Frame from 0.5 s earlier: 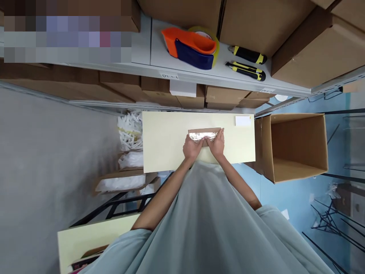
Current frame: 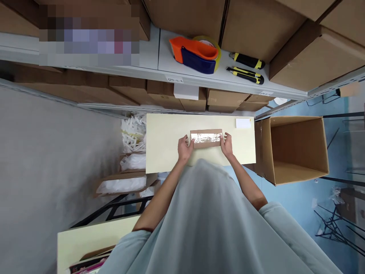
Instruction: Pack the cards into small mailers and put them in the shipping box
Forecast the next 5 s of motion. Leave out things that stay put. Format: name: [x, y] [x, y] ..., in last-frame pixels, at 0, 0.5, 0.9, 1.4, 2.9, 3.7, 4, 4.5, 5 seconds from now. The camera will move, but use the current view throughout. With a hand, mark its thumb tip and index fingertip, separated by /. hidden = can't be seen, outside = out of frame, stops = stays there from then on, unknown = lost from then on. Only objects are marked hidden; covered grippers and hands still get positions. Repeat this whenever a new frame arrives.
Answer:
small brown cardboard mailer box: [206, 138] [196, 136] [192, 137] stops
orange and blue tape dispenser: [196, 54] [196, 54] [196, 54] [196, 54] [215, 152] [222, 161] [222, 162] [224, 163] [226, 145]
left hand: [193, 139]/[190, 136] [181, 150]/[182, 146] [182, 152]/[181, 144] [179, 152]/[179, 144] [218, 169]/[216, 164] [219, 177]/[217, 174] [218, 176]/[217, 174] [216, 180]/[218, 178] [201, 154]/[202, 155]
right hand: [221, 135]/[224, 132] [213, 147]/[212, 145] [210, 151]/[212, 143] [205, 154]/[209, 144] [219, 163]/[213, 159] [228, 171]/[225, 166] [229, 173]/[226, 167] [231, 172]/[229, 168] [225, 155]/[227, 149]

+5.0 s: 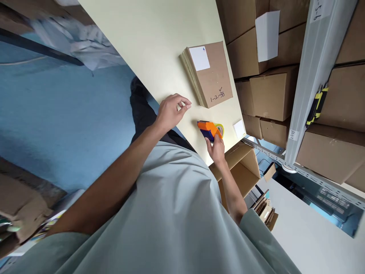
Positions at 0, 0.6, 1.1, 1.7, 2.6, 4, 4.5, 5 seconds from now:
small brown cardboard mailer box: [206, 75] [206, 75] [212, 77] [217, 79] [205, 83] [207, 89] [197, 83] [196, 84]
orange and blue tape dispenser: [210, 131] [208, 124] [206, 127] [210, 138] [185, 108] [208, 114] [179, 121] [208, 137]
left hand: [192, 104]/[189, 106] [196, 89]/[195, 89] unknown
right hand: [205, 137]/[210, 135] [202, 126]/[206, 125] [198, 128]/[202, 125] [211, 142]/[214, 142] [197, 119]/[193, 117] [214, 123]/[215, 122] [188, 130]/[183, 123] [212, 145]/[214, 143]

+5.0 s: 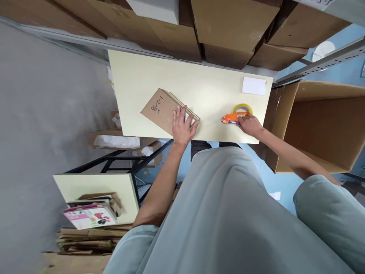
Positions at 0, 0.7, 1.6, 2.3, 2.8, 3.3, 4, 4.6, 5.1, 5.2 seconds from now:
small brown cardboard mailer box: [168, 113] [166, 111] [90, 130] [165, 109] [165, 109] [173, 113] [184, 107] [185, 107] [195, 95] [199, 95]
orange and blue tape dispenser: [237, 115] [215, 99] outside hidden hidden hidden hidden hidden outside outside
left hand: [200, 123]/[196, 117] [191, 126]/[194, 123] unknown
right hand: [236, 125]/[238, 120] [206, 107]/[209, 104] unknown

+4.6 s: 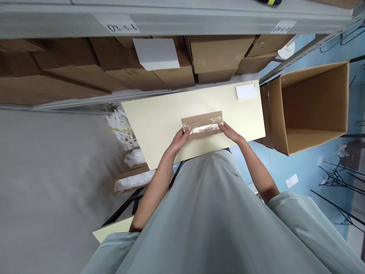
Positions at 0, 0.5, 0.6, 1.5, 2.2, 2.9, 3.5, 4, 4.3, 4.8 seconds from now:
small brown cardboard mailer box: [202, 125] [206, 112] stops
white adhesive label: [246, 91] [246, 91] [246, 91] [244, 89] [248, 88] [260, 84] [261, 90] [269, 91] [242, 107] [251, 108]
right hand: [217, 122]/[212, 118] [224, 124]/[222, 107] [225, 124]/[221, 109] [252, 93]/[248, 91] [257, 90]/[252, 89] [265, 75]/[259, 80] [271, 87]/[267, 91] [263, 104]/[258, 100] [246, 129]/[239, 122] [252, 123]/[235, 110]

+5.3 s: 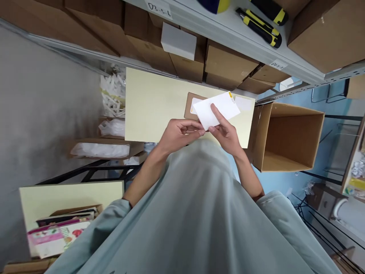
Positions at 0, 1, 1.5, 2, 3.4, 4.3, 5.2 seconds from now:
white adhesive label: [217, 110] [155, 113] [179, 124] [193, 124] [208, 129] [205, 113] [203, 109]
left hand: [210, 134]/[203, 130] [147, 121]/[148, 121] unknown
right hand: [207, 127]/[205, 106] [149, 113]/[158, 120] [181, 127]/[185, 132] [198, 127]/[201, 131] [223, 124]/[222, 125] [218, 115]/[219, 119] [213, 109]/[216, 113]

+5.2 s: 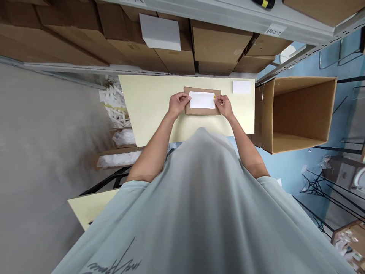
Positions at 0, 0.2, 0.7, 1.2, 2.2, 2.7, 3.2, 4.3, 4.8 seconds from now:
small brown cardboard mailer box: [202, 101] [202, 101] [202, 101] [201, 101] [202, 102] [202, 102] [201, 102] [202, 117] [204, 123]
left hand: [193, 98]/[188, 99] [193, 98]/[189, 98] [191, 99]/[189, 99] [194, 102]/[189, 98] [194, 104]/[192, 91] [197, 106]/[196, 93] [184, 118]/[179, 106] [187, 116]/[186, 115] [189, 117]/[186, 116]
right hand: [211, 98]/[215, 101] [212, 98]/[215, 101] [214, 100]/[214, 102] [209, 101]/[214, 102] [212, 105]/[213, 94] [210, 105]/[210, 95] [218, 119]/[218, 109] [218, 119]/[217, 118] [222, 132]/[222, 131]

